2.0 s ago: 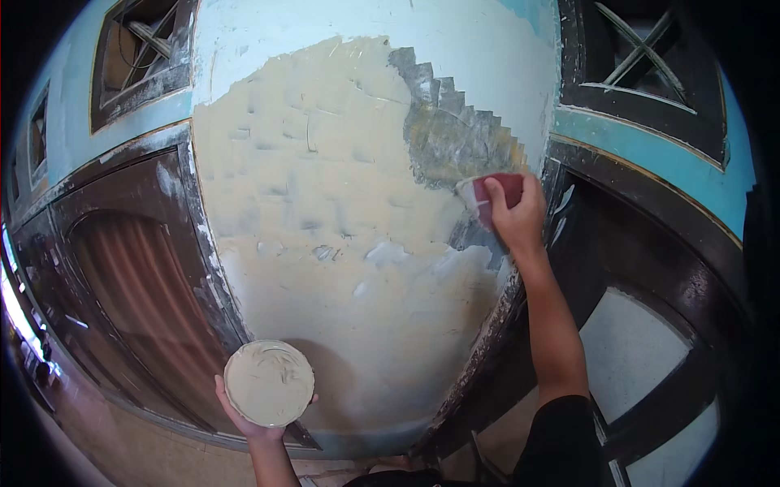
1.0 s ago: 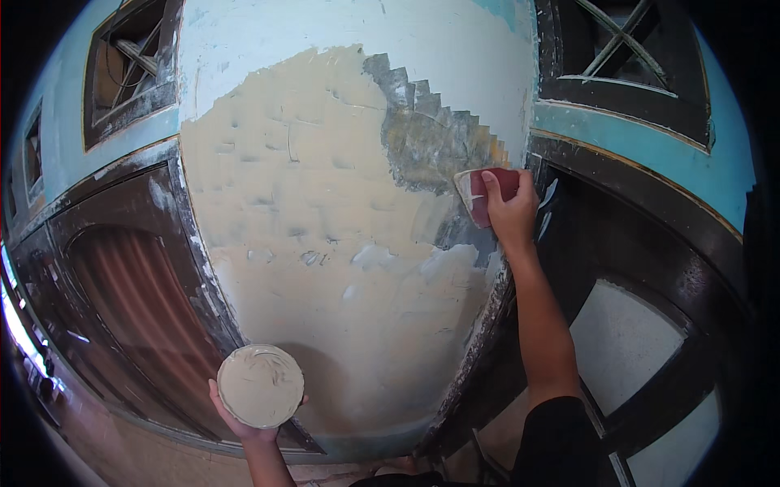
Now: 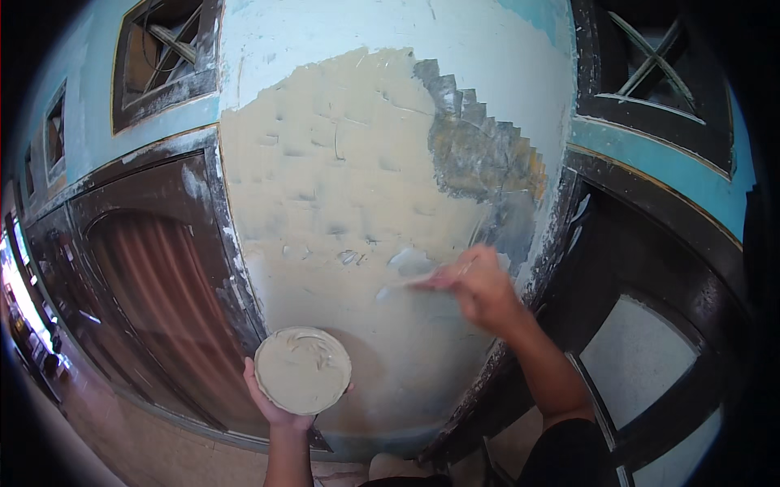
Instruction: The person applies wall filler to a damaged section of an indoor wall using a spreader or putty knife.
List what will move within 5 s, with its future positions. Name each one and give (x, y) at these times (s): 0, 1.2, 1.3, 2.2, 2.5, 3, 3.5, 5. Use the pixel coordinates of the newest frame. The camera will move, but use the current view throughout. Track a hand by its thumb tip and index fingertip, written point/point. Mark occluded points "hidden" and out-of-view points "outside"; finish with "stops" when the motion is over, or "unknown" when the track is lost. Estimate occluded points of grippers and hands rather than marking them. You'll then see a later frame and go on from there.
round tub of beige wall filler: (302, 370) (331, 363) (337, 365) (323, 375) (323, 371) (314, 377) (307, 372) (307, 337)
red plastic putty spreader: (431, 281) (395, 325) (405, 314) (512, 228) (511, 222) (489, 250) (519, 201) (383, 314)
left hand: (243, 360)/(290, 332) (266, 350)/(319, 321) (271, 353)/(323, 323) (261, 363)/(309, 337) (262, 361)/(310, 332) (253, 367)/(297, 337) (246, 365)/(295, 333) (245, 322)/(292, 296)
right hand: (447, 284)/(441, 278) (426, 328)/(406, 327) (431, 317)/(422, 312) (517, 220)/(523, 212) (514, 211)/(525, 204) (490, 240)/(502, 235) (527, 185)/(540, 187) (404, 349)/(381, 343)

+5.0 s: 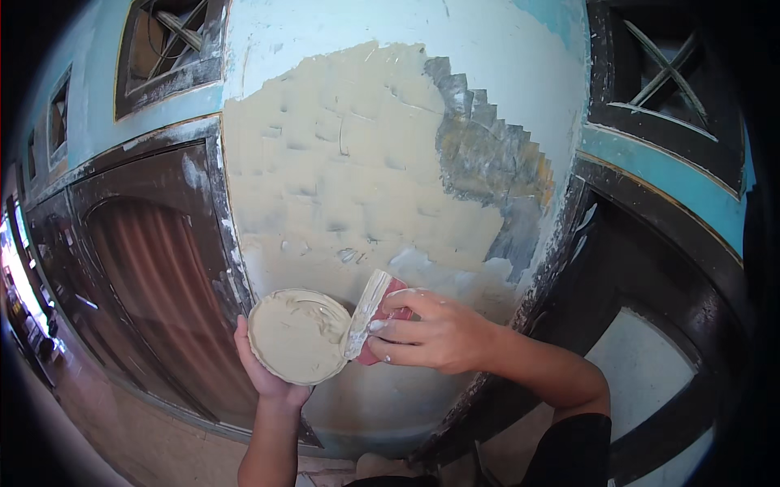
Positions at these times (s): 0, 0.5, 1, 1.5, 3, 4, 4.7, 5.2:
round tub of beige wall filler: (300, 336) (332, 349) (320, 359) (304, 361) (304, 360) (334, 364) (260, 415) (235, 413)
red plastic putty spreader: (378, 317) (405, 305) (517, 252) (514, 250) (523, 220) (424, 330) (314, 388) (270, 369)
left hand: (237, 318)/(286, 294) (268, 331)/(318, 306) (259, 343)/(311, 320) (241, 347)/(290, 321) (243, 346)/(292, 320) (273, 350)/(327, 324) (213, 412)/(244, 385) (188, 418)/(214, 385)
right hand: (398, 354)/(375, 346) (432, 314)/(423, 304) (530, 240)/(531, 238) (530, 235)/(534, 232) (531, 205)/(541, 209) (427, 300)/(430, 299) (298, 368)/(304, 372) (289, 367)/(280, 363)

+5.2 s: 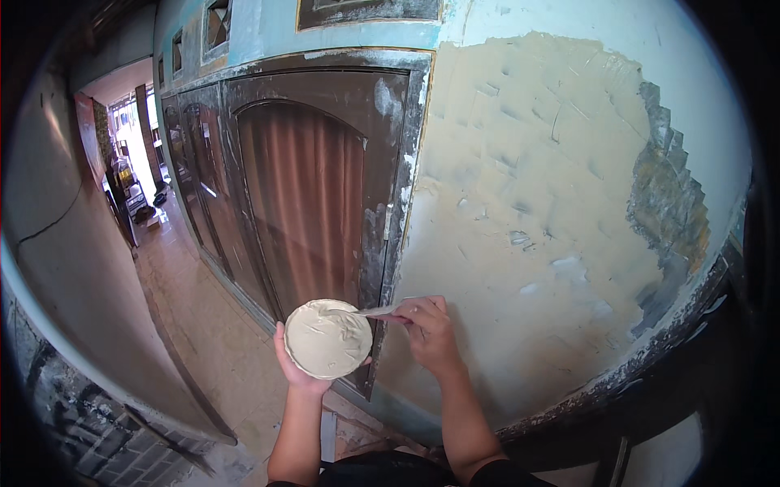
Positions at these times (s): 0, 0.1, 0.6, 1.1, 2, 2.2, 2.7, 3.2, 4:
round tub of beige wall filler: (328, 338) (328, 336) (344, 334) (345, 332) (382, 335) (396, 337) (425, 329) (426, 326) (438, 316)
red plastic putty spreader: (388, 313) (393, 313) (403, 321) (403, 325) (444, 320) (471, 317) (656, 214) (648, 190) (675, 151)
left hand: (276, 324)/(321, 305) (276, 323)/(321, 303) (293, 315)/(342, 300) (293, 314)/(344, 300) (315, 308)/(389, 293) (333, 306)/(409, 294) (359, 288)/(441, 280) (358, 288)/(441, 278) (374, 274)/(457, 269)
right hand: (407, 319)/(401, 312) (413, 327)/(398, 319) (419, 339)/(402, 334) (418, 344)/(398, 339) (461, 338)/(450, 324) (485, 334)/(480, 320) (662, 193)/(677, 193) (647, 169)/(669, 161) (671, 133)/(692, 135)

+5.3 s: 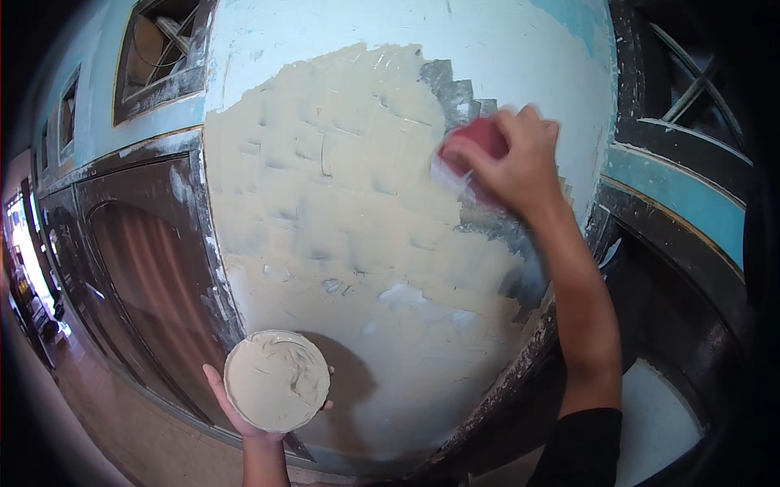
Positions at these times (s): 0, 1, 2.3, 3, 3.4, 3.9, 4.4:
round tub of beige wall filler: (277, 381) (276, 377) (278, 368) (302, 381) (325, 387) (316, 377) (302, 375)
red plastic putty spreader: (469, 161) (481, 193) (363, 319) (367, 309) (411, 246) (495, 87) (468, 95)
left hand: (203, 367)/(274, 333) (201, 364)/(274, 328) (187, 348)/(250, 314) (210, 352)/(279, 324) (232, 355)/(301, 327) (230, 352)/(296, 322) (220, 354)/(282, 322)
right hand: (453, 153)/(487, 127) (465, 190)/(493, 166) (387, 385)/(376, 364) (385, 372)/(363, 354) (439, 271)/(428, 256) (487, 62)/(516, 53) (454, 80)/(484, 61)

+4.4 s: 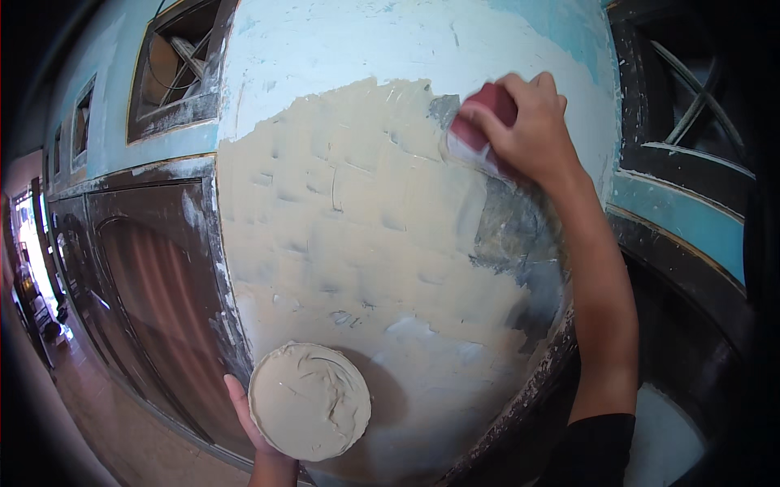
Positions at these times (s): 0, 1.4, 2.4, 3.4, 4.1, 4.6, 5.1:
round tub of beige wall filler: (310, 401) (285, 376) (280, 382) (320, 397) (289, 367) (284, 369) (280, 374)
red plastic putty spreader: (480, 128) (492, 109) (357, 354) (376, 335) (498, 98) (504, 93) (463, 102)
left hand: (228, 375)/(291, 349) (202, 342)/(277, 315) (203, 343)/(279, 328) (237, 352)/(302, 334) (209, 332)/(283, 309) (204, 339)/(272, 315) (203, 345)/(271, 321)
right hand: (466, 113)/(496, 92) (484, 84)/(514, 79) (370, 407)/(347, 394) (399, 369)/(378, 359) (484, 68)/(515, 66) (495, 61)/(527, 56) (448, 85)/(483, 69)

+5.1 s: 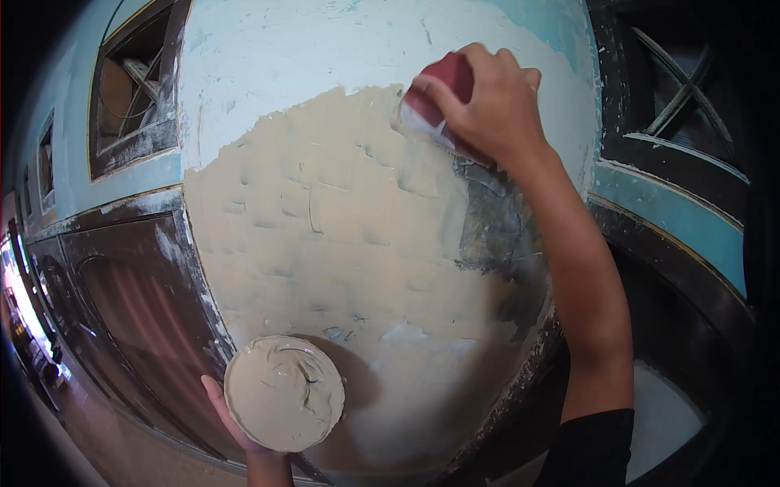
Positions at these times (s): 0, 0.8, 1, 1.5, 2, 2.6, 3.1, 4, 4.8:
round tub of beige wall filler: (284, 393) (280, 394) (281, 393) (278, 395) (278, 402) (281, 408) (270, 434) (289, 438) (285, 443)
red plastic putty spreader: (438, 101) (441, 130) (475, 92) (458, 97) (493, 128) (371, 362) (327, 420) (335, 426) (512, 231)
left hand: (204, 378)/(265, 343) (201, 382)/(257, 346) (201, 380)/(254, 344) (201, 381)/(258, 346) (200, 383)/(267, 350) (212, 391)/(269, 362) (211, 414)/(268, 399) (224, 423)/(283, 400) (226, 436)/(269, 407)
right hand: (421, 86)/(456, 64) (425, 113)/(461, 91) (462, 64)/(495, 58) (448, 69)/(486, 62) (483, 98)/(512, 89) (403, 368)/(395, 363) (350, 429)/(334, 431) (361, 433)/(347, 432) (520, 201)/(542, 191)

